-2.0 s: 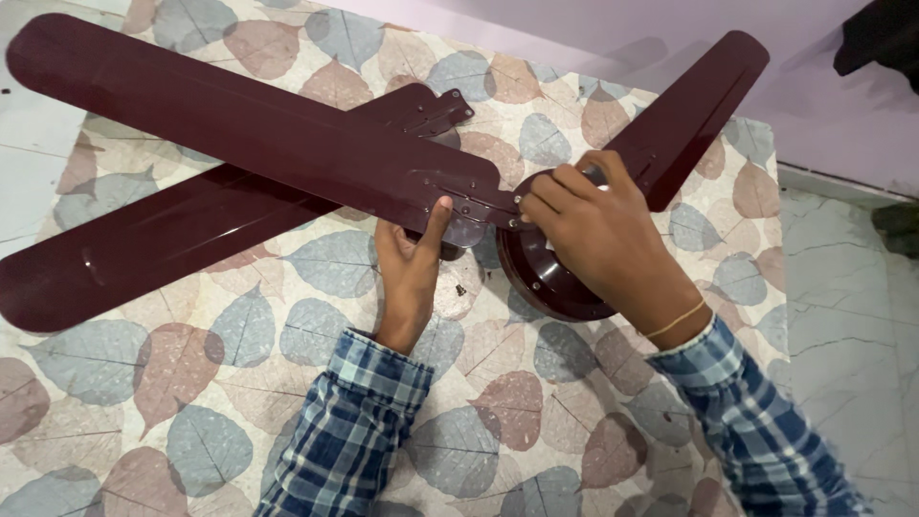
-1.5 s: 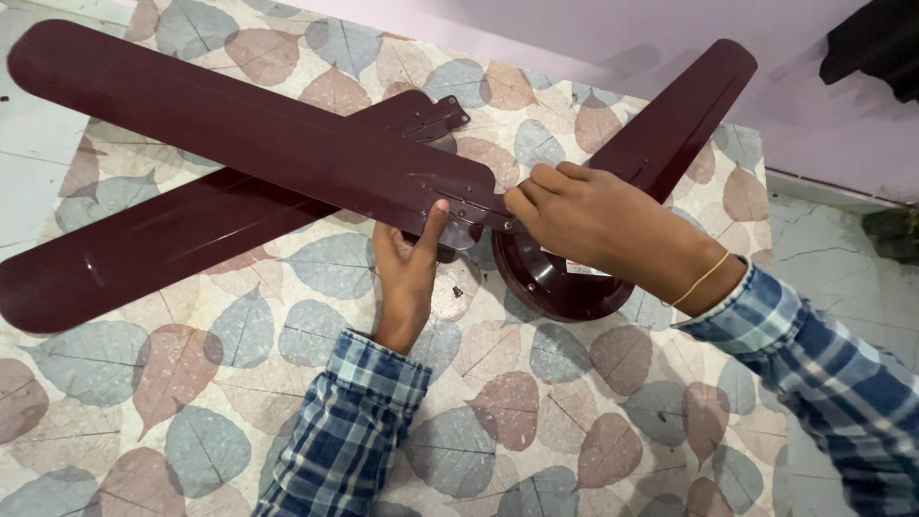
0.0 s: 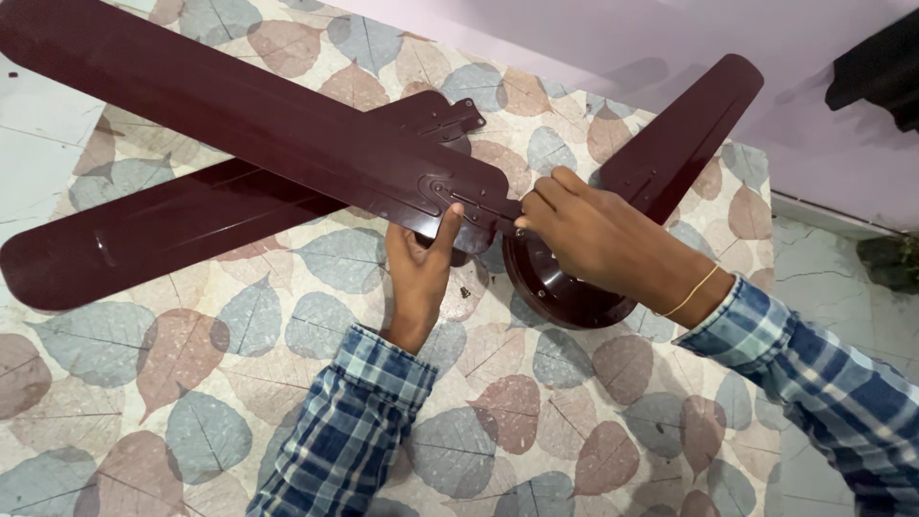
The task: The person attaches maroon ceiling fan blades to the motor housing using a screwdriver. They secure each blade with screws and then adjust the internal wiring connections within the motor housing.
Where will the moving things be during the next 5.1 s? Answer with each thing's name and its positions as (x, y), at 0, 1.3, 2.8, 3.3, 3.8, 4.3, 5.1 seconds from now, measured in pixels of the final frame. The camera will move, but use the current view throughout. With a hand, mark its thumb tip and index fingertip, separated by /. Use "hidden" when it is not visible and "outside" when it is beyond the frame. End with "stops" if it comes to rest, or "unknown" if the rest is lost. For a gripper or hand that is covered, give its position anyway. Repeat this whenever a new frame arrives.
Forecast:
right hand: (522, 233)/(538, 214) (516, 220)/(567, 222) (537, 224)/(548, 211) (519, 223)/(523, 202) (558, 229)/(545, 211) (538, 241)/(547, 227) (534, 233)/(532, 221)

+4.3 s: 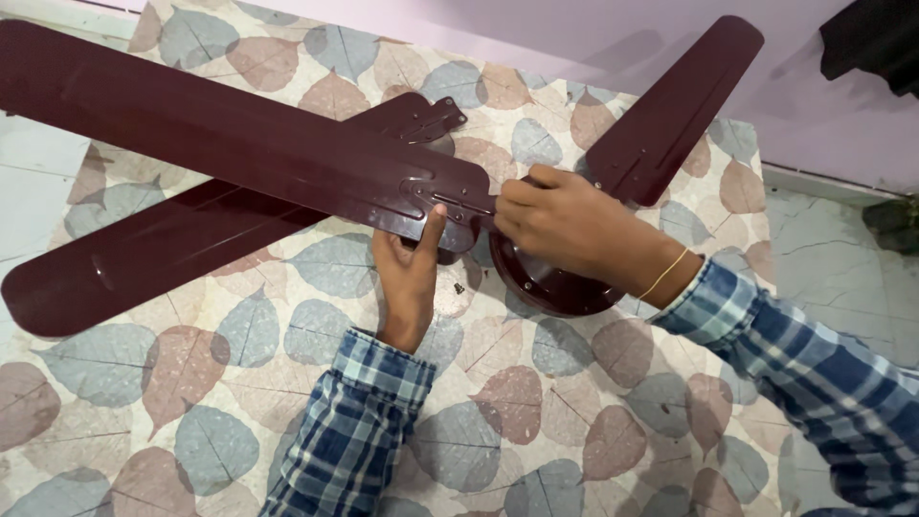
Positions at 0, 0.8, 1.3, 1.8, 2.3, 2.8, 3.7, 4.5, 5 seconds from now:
maroon fan motor housing: (557, 253) (557, 253) (557, 253) (557, 253) (565, 246) (554, 242) (536, 225) stops
maroon fan blade: (244, 139) (233, 143) (236, 139) (232, 135) (267, 118) (313, 79) (630, 63) stops
left hand: (442, 210)/(431, 197) (441, 210)/(431, 198) (443, 211)/(430, 198) (441, 207)/(429, 191) (441, 203)/(428, 178) (449, 200)/(438, 173) (485, 217)/(481, 177) (484, 217)/(477, 179) (512, 276)/(499, 238)
right hand: (520, 231)/(527, 217) (514, 224)/(512, 212) (526, 230)/(527, 219) (515, 220)/(528, 218) (621, 167)/(616, 201) (627, 194)/(606, 218) (591, 254)/(595, 217) (570, 283)/(556, 260) (505, 378)/(562, 328)

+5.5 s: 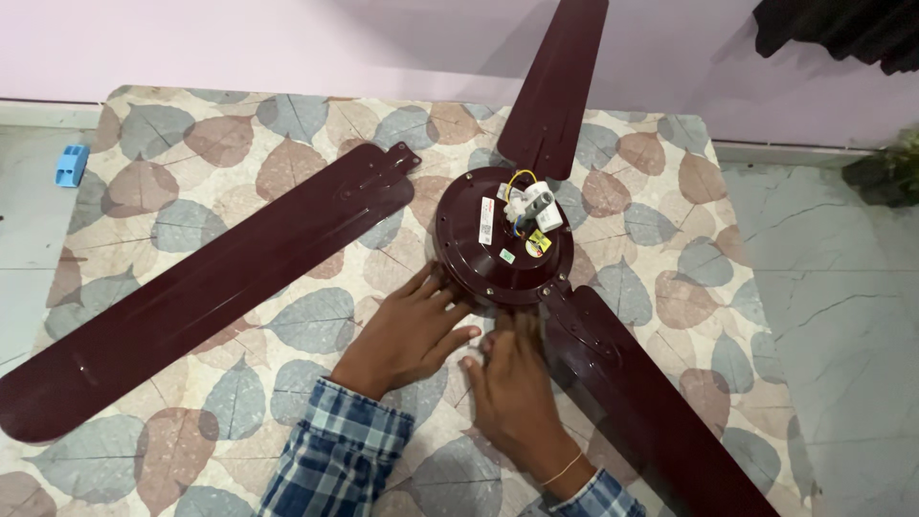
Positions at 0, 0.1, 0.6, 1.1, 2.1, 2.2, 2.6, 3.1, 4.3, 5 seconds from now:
maroon fan blade: (210, 287) (210, 287) (210, 287) (210, 287) (214, 282) (212, 279) (188, 305) (174, 279) (171, 267) (173, 265)
small metal screwdriver: hidden hidden hidden (448, 327) (456, 346) stops
left hand: (477, 331)/(477, 296) (465, 327)/(473, 299) (410, 279)/(442, 294) (295, 224)/(347, 219) (385, 224)/(410, 246) (388, 219)/(412, 250) (347, 245)/(363, 238) (346, 260)/(334, 240) (363, 257)/(349, 239) (364, 256)/(355, 240)
right hand: (465, 359)/(489, 351) (461, 363)/(479, 341) (458, 380)/(460, 349) (452, 349)/(466, 346) (398, 149)/(413, 143) (401, 146)/(416, 140) (414, 212)/(409, 179) (491, 327)/(490, 314) (462, 218)/(449, 201) (455, 227)/(449, 207)

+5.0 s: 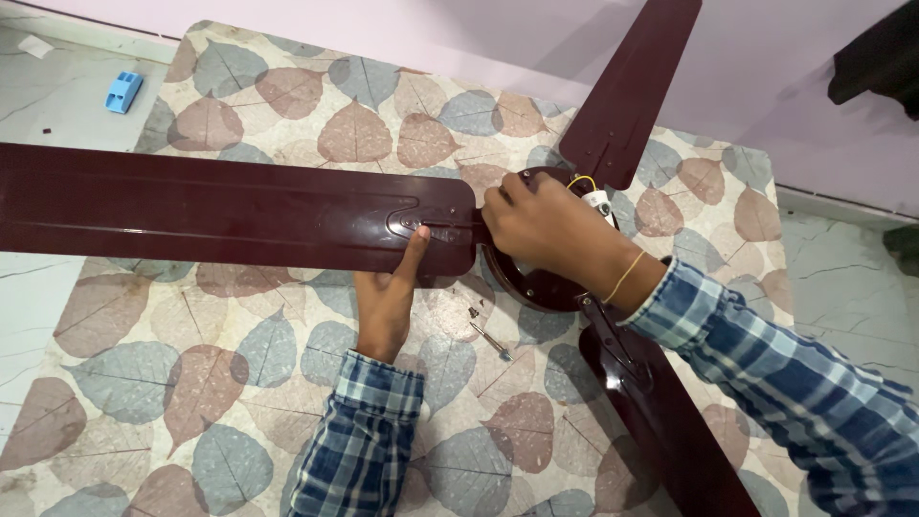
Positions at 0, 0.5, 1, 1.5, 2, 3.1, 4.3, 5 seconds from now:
maroon fan blade: (233, 214) (229, 216) (227, 209) (231, 212) (231, 211) (228, 214) (227, 232) (228, 224)
right hand: (514, 223)/(511, 203) (505, 227)/(499, 194) (511, 218)/(510, 192) (515, 215)/(505, 200) (507, 223)/(494, 205) (486, 226)/(495, 215) (504, 216)/(502, 206) (501, 219)/(494, 205)

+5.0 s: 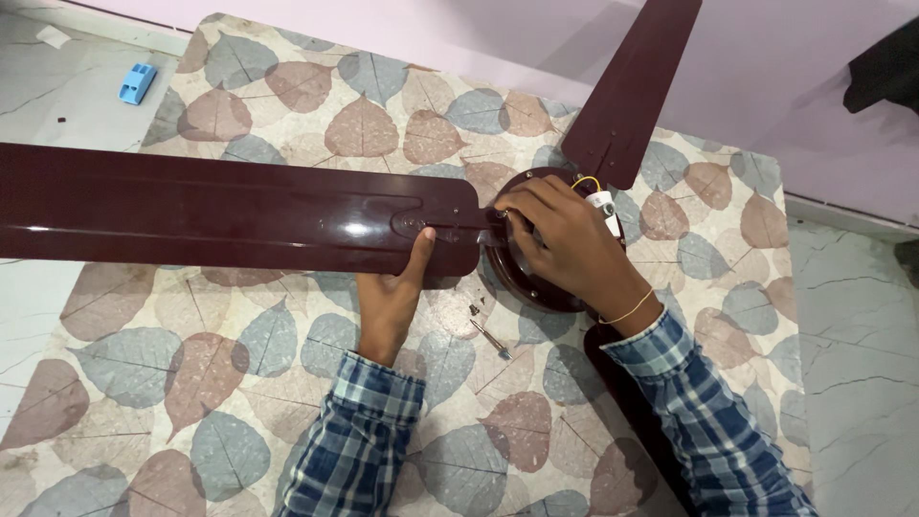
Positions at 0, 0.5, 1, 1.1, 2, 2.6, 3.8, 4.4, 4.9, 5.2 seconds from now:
maroon fan blade: (234, 214) (239, 210) (255, 212) stops
right hand: (507, 219)/(500, 205) (507, 218)/(500, 206) (514, 229)/(501, 212) (515, 231)/(501, 213) (500, 221)/(518, 215) (519, 231)/(514, 218) (504, 230)/(519, 208) (498, 229)/(515, 215) stops

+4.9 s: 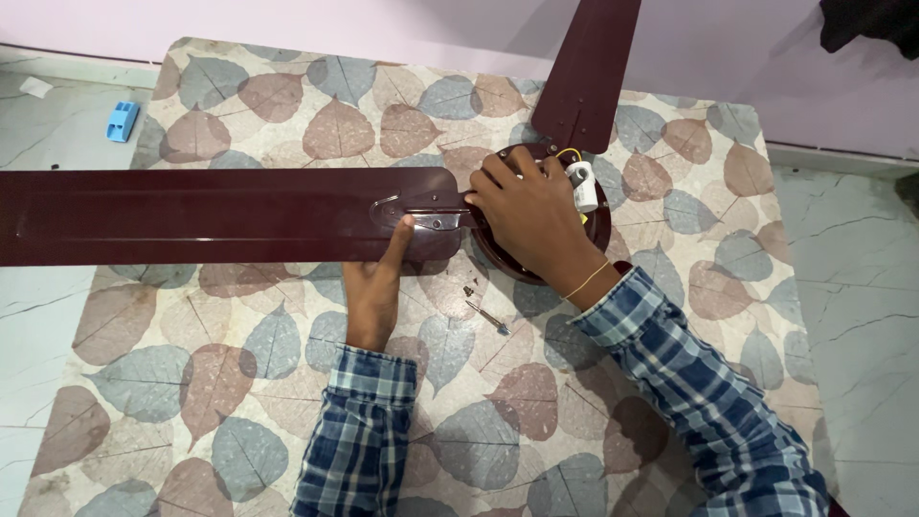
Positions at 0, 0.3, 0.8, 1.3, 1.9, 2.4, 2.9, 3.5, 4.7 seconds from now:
small metal screwdriver: (487, 316) (487, 316) (487, 316) (487, 316) (487, 316) (487, 316) (487, 316) (487, 316) (493, 184)
right hand: (471, 198)/(482, 184) (481, 203)/(478, 184) (477, 200)/(480, 183) (475, 199)/(477, 187) (469, 194)/(479, 182) (468, 192)/(480, 180) (486, 209)/(471, 177) (484, 270)/(505, 264) (503, 183)/(505, 175)

